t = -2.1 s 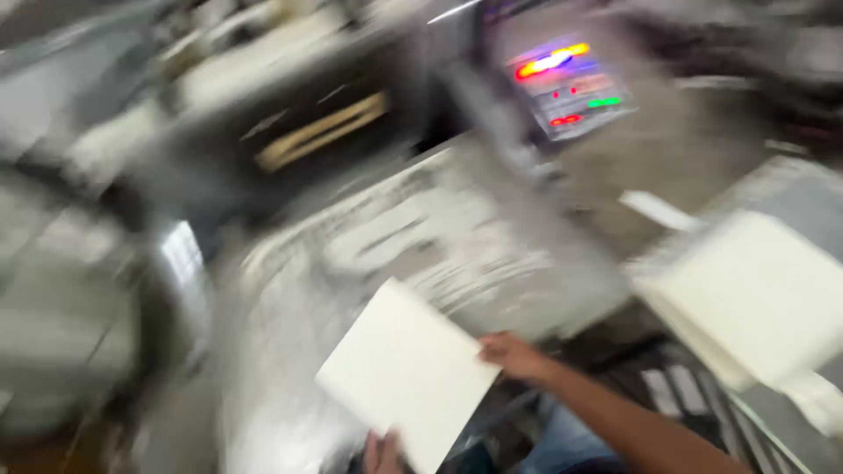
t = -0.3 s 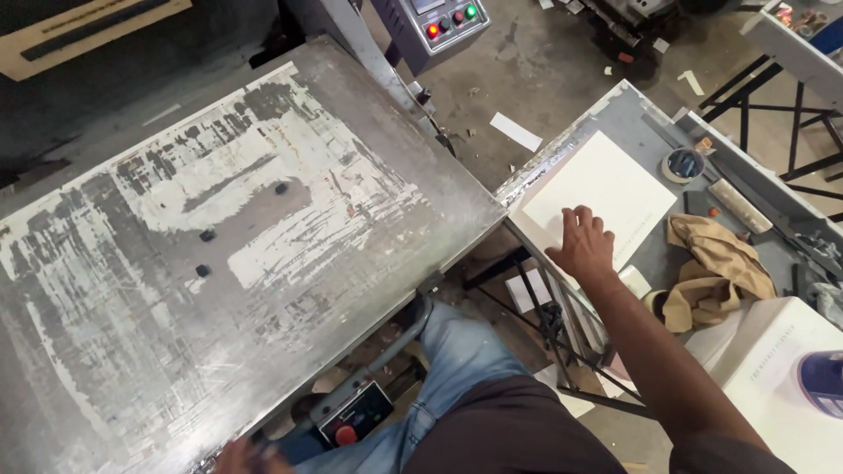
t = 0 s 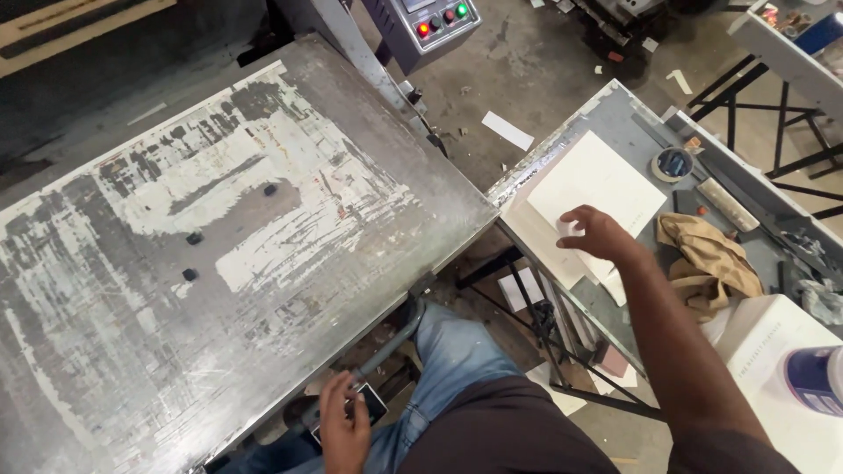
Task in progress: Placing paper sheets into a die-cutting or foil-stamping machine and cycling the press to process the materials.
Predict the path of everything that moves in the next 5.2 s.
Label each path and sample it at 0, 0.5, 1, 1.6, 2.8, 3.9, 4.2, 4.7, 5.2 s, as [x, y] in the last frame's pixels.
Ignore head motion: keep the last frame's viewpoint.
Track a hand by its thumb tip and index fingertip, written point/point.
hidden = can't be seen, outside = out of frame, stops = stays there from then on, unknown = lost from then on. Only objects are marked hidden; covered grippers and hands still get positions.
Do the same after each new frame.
cream printed paper sheets: [598, 200] [597, 197] [568, 166] [312, 318] [287, 289] [280, 300] [283, 253] [286, 272] [279, 276]
left hand: [356, 394]/[349, 375] [365, 397]/[359, 377] [365, 381]/[366, 367] [340, 369]/[356, 356] [231, 344]/[222, 336] [233, 354]/[225, 344] [205, 358]/[183, 346] [283, 352]/[265, 337] [277, 355]/[254, 338]
right hand: [559, 245]/[564, 220] [564, 242]/[568, 220] [568, 173]/[570, 175] [388, 336]/[369, 330] [358, 260]/[345, 246] [340, 243]/[332, 234] [372, 229]/[364, 226] [365, 265]/[361, 259] [357, 293]/[350, 262]

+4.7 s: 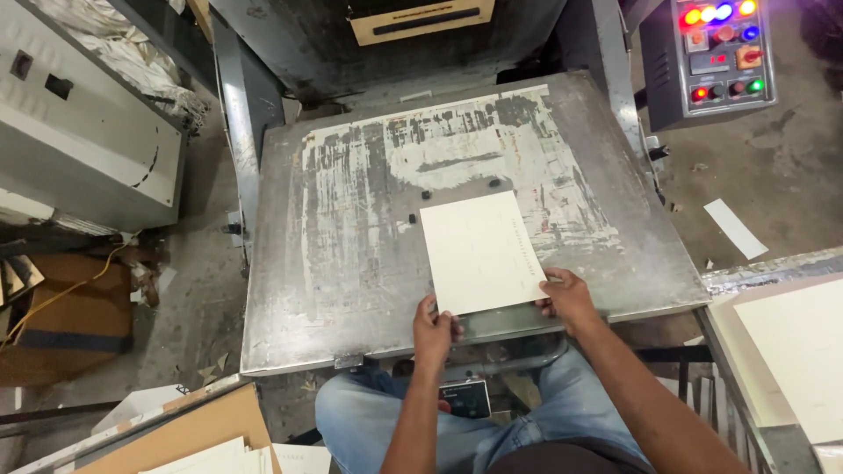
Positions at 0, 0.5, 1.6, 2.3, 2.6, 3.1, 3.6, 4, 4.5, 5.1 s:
cream printed paper sheets: [481, 253] [477, 253] [479, 253] [467, 243] [465, 244] [466, 244] [456, 174] hidden hidden hidden
left hand: [447, 312]/[438, 294] [442, 312]/[430, 290] [441, 314]/[428, 292] [459, 379]/[461, 376] [473, 405]/[471, 395] [481, 423]/[470, 409] [480, 400]/[481, 384] [483, 396]/[487, 382] [481, 390]/[482, 373] [482, 389]/[479, 373]
right hand: [541, 282]/[538, 276] [526, 301]/[530, 272] [525, 301]/[526, 270] [517, 297]/[528, 261] [514, 298]/[525, 266] [511, 289]/[524, 265] [495, 185]/[509, 164] [499, 345]/[492, 328] [528, 390]/[517, 374] [511, 387]/[501, 370]

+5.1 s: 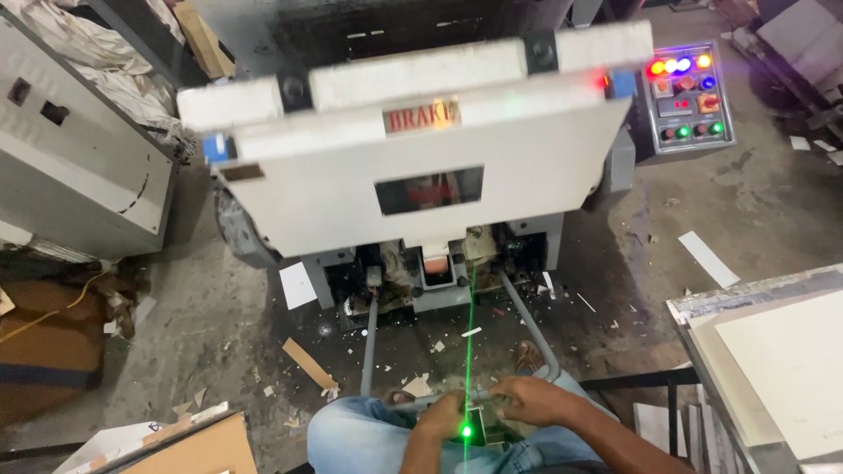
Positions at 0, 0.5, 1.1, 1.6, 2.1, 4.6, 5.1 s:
cream printed paper sheets: hidden [461, 260] [463, 265] [469, 262] [413, 314] hidden hidden
cream printed paper sheets: [790, 369] [790, 369] [790, 369] [790, 369] hidden [829, 370] [760, 303]
left hand: [471, 419]/[467, 402] [459, 378]/[459, 353] [452, 350]/[434, 325] [441, 344]/[420, 317] [391, 383]/[392, 372] unknown
right hand: [502, 416]/[491, 398] [514, 349]/[510, 339] [518, 288]/[524, 299] [523, 292]/[517, 285] [493, 330]/[483, 318] [754, 390]/[768, 368] [756, 334]/[753, 341]

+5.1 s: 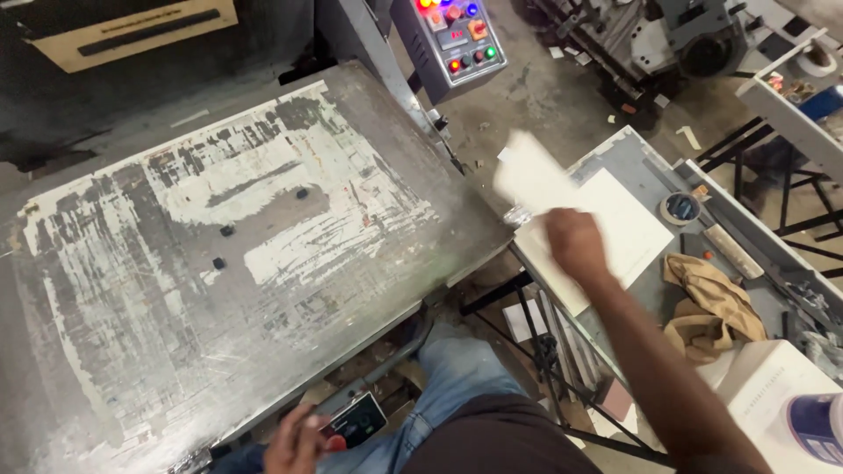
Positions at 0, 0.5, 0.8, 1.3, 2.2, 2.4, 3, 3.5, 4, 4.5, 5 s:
cream printed paper sheets: [543, 195] [329, 332] [330, 327] [315, 305] [313, 308] [305, 307] [303, 277] [312, 281] [301, 284] stops
left hand: [311, 424]/[308, 407] [350, 385]/[366, 374] [359, 380]/[371, 368] [261, 356]/[198, 345] [266, 368]/[262, 356] [264, 370]/[260, 357] [198, 350]/[155, 338] [307, 353]/[305, 341] [301, 363]/[266, 340] [297, 362]/[272, 338] [294, 367]/[267, 349]
right hand: [549, 220]/[550, 226] [397, 352]/[377, 342] [401, 319]/[399, 310] [381, 285]/[368, 272] [373, 275]/[363, 252] [370, 261]/[358, 234] [386, 243]/[377, 239] [384, 280]/[380, 281] [371, 305]/[366, 276] stops

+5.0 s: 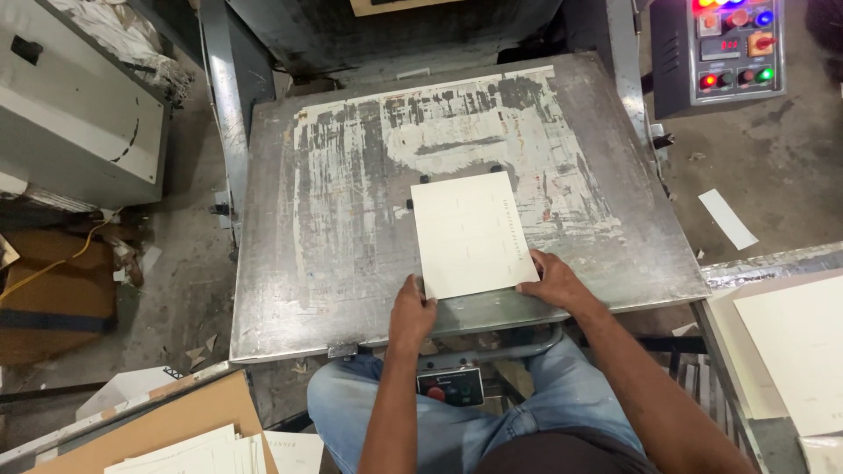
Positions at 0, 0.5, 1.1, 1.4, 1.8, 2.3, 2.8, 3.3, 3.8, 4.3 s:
cream printed paper sheets: [473, 236] [471, 225] [468, 234] [468, 234] [460, 101] [460, 101] [460, 101] [460, 101] [460, 101] [467, 234]
left hand: [434, 301]/[419, 276] [469, 396]/[461, 389] [474, 405]/[463, 395] [475, 405]/[469, 381] [469, 387]/[476, 374] [485, 378]/[481, 368] [476, 376]/[477, 366] [474, 330]/[476, 315] [430, 315]/[429, 285] [429, 314]/[431, 287]
right hand: [518, 289]/[522, 257] [518, 287]/[529, 248] [509, 288]/[527, 255] [505, 273]/[527, 252] [505, 218]/[515, 192] [554, 373]/[550, 359] [537, 376]/[533, 361] [527, 333]/[522, 317] [537, 262]/[536, 260] [521, 250]/[523, 258]

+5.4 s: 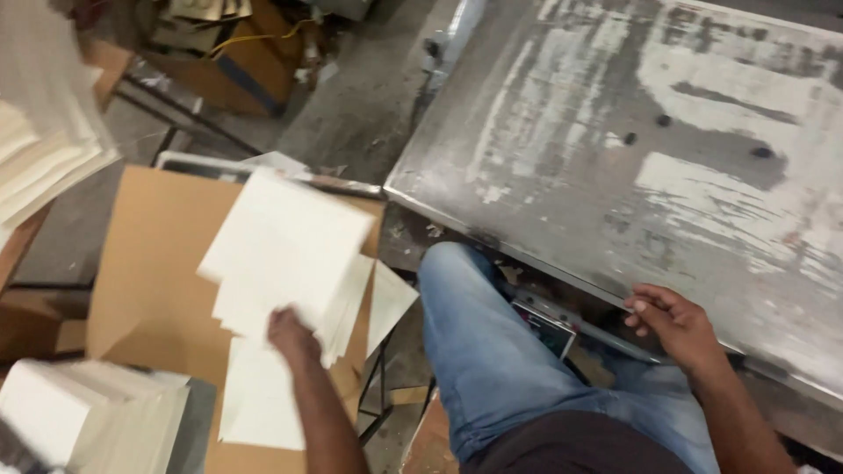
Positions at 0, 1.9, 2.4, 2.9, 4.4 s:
cream printed paper sheets: hidden outside outside [675, 297] [756, 258]
right hand: [639, 302]/[634, 289] outside [692, 353]/[686, 335] [681, 344]/[683, 340] [759, 294]/[772, 266]

